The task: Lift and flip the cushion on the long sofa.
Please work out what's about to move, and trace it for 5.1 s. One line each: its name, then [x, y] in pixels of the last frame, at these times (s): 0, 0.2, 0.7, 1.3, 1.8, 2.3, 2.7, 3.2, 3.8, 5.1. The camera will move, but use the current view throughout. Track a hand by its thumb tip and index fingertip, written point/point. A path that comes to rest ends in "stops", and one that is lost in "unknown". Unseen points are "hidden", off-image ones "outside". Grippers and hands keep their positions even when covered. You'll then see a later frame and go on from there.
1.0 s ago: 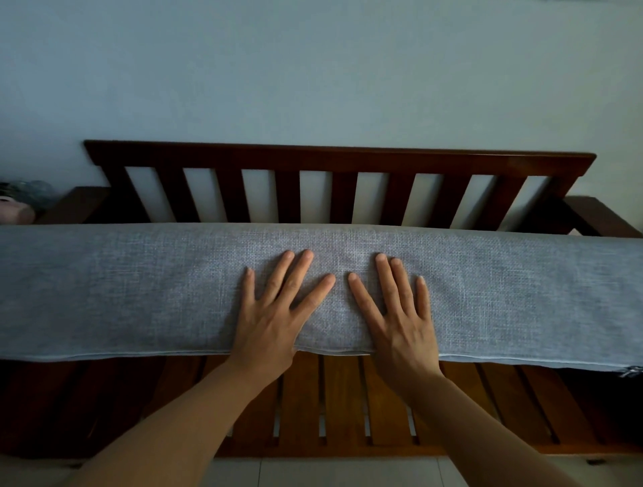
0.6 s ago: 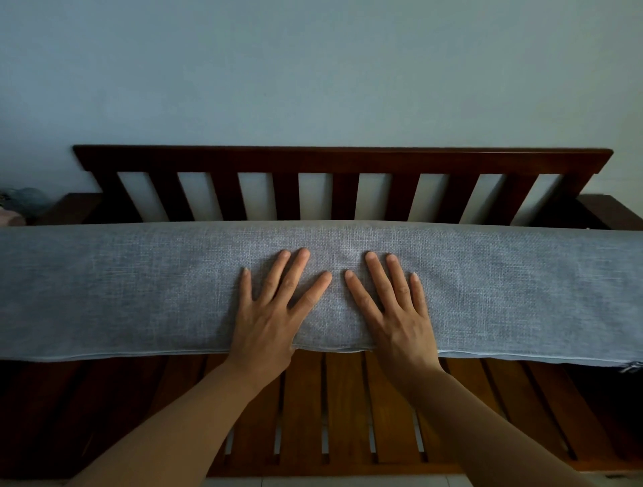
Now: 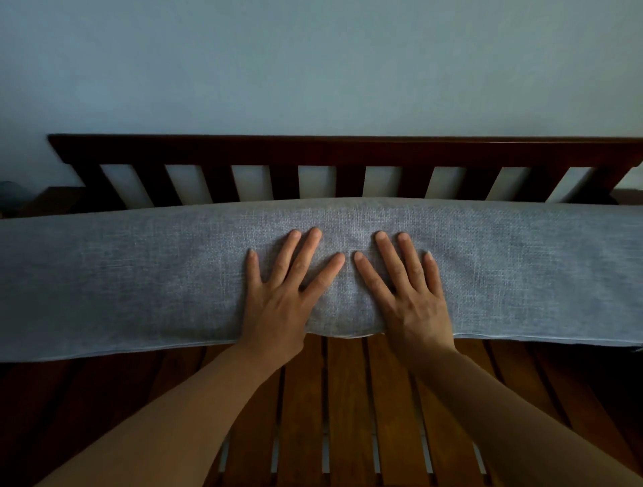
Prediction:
long gray sofa cushion: [337, 269] [337, 281] [335, 317] [329, 364] [323, 406] [322, 420] [322, 409] [328, 392] [357, 360] [476, 373]
left hand: [301, 322]/[334, 248] [302, 333]/[335, 262] [305, 375]/[335, 308] [310, 430]/[335, 392] [305, 456]/[337, 460] [321, 479]/[336, 484] outside/[334, 475] [314, 486]/[333, 457] outside/[389, 446] outside/[561, 450]
right hand: [381, 319]/[364, 246] [382, 327]/[363, 259] [379, 361]/[357, 305] [376, 416]/[351, 399] [365, 462]/[349, 461] [359, 479]/[345, 484] outside/[339, 486] outside/[348, 468] outside/[442, 461] [577, 481]/[574, 442]

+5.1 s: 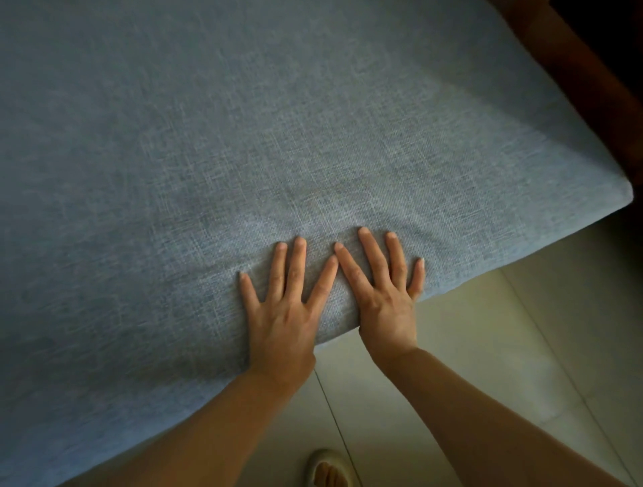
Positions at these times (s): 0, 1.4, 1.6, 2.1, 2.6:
long gray sofa cushion: [151, 191] outside outside outside outside
left hand: [300, 347]/[325, 256] outside outside outside outside
right hand: [357, 286]/[339, 239] outside outside outside outside

